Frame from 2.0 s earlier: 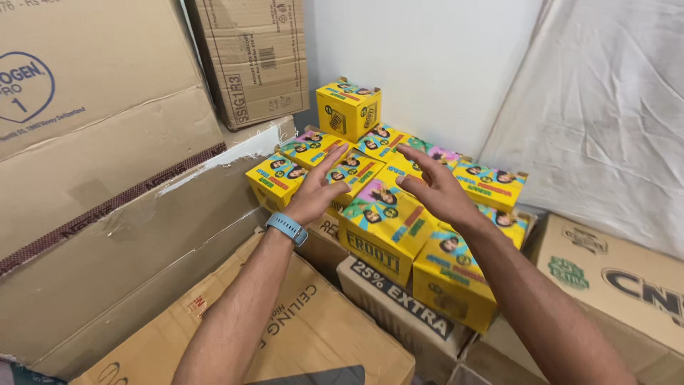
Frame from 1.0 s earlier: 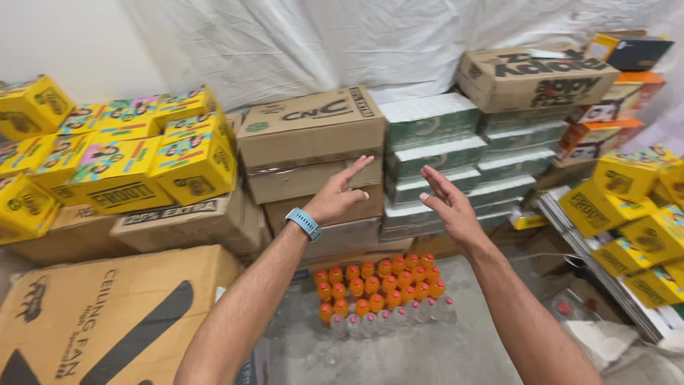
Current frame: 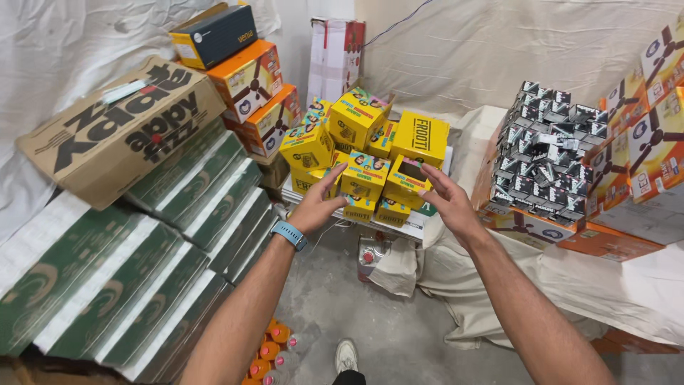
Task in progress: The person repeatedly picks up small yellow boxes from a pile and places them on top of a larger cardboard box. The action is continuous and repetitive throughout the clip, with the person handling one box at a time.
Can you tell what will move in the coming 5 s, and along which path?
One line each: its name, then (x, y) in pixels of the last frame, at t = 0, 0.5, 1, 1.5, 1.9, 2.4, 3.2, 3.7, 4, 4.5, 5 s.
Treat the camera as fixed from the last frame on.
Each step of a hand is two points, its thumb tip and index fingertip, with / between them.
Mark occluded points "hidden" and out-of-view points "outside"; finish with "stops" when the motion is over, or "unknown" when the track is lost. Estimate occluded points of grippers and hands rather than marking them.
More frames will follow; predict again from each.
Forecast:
large yellow Frooti box with pink patch: (357, 118) (357, 118) (356, 120) (353, 116) (331, 97) (262, 145) outside outside hidden hidden hidden
left hand: (347, 203)/(347, 162) (351, 140)/(344, 115) (379, 126)/(357, 106) (367, 127)/(350, 105) (343, 110)/(322, 90) (280, 159)/(242, 141) outside unknown
right hand: (420, 194)/(424, 163) (398, 142)/(404, 123) (378, 97)/(382, 85) (372, 98)/(369, 82) (361, 91)/(356, 68) (297, 134)/(288, 113) outside outside unknown

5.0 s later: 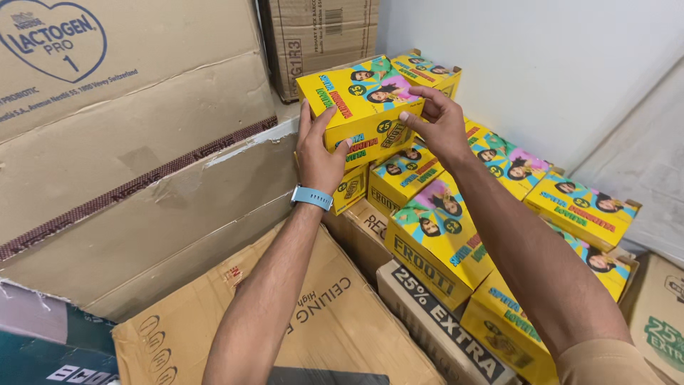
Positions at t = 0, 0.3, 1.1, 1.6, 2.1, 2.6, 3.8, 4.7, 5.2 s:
large yellow Frooti box with pink patch: (358, 111) (360, 114) (379, 113) stops
left hand: (347, 141)/(335, 107) (360, 141)/(345, 114) (370, 184)/(350, 140) (393, 370)/(402, 301) outside unknown
right hand: (397, 118)/(407, 88) (403, 110)/(407, 91) (452, 148)/(459, 116) (490, 383)/(504, 327) outside unknown

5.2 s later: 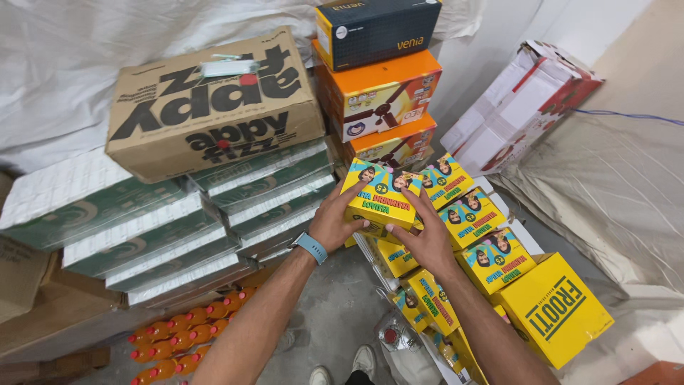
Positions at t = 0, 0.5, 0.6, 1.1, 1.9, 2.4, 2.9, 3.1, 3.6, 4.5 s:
small yellow Frooti box: (382, 198) (247, 246) (202, 276) outside outside outside outside outside outside outside
left hand: (368, 224)/(369, 180) (239, 279)/(219, 237) (195, 311)/(168, 270) outside outside outside outside outside outside outside
right hand: (388, 228)/(403, 191) (261, 279)/(256, 232) (215, 308)/(203, 260) outside outside outside outside outside outside outside

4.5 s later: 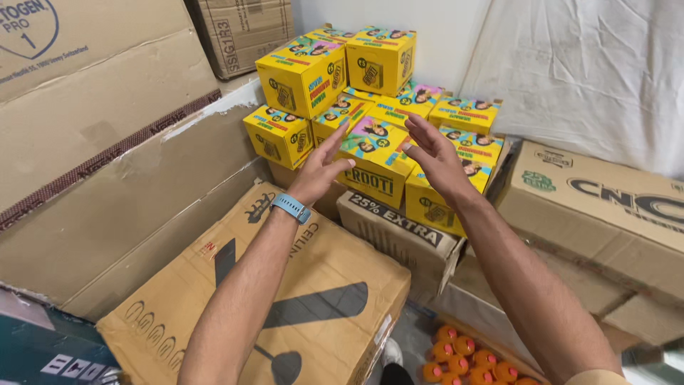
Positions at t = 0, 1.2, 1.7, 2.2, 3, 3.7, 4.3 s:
left hand: (353, 163)/(349, 122) outside unknown

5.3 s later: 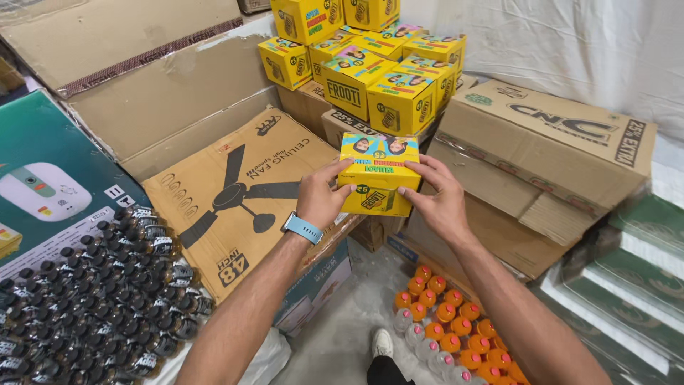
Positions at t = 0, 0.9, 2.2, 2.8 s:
small yellow Frooti box: (378, 173) (347, 7) outside hidden
left hand: (352, 189)/(350, 159) (348, 36)/(336, 15) (410, 59)/(434, 27) outside
right hand: (402, 192)/(408, 162) (362, 26)/(369, 3) (464, 58)/(484, 36) outside

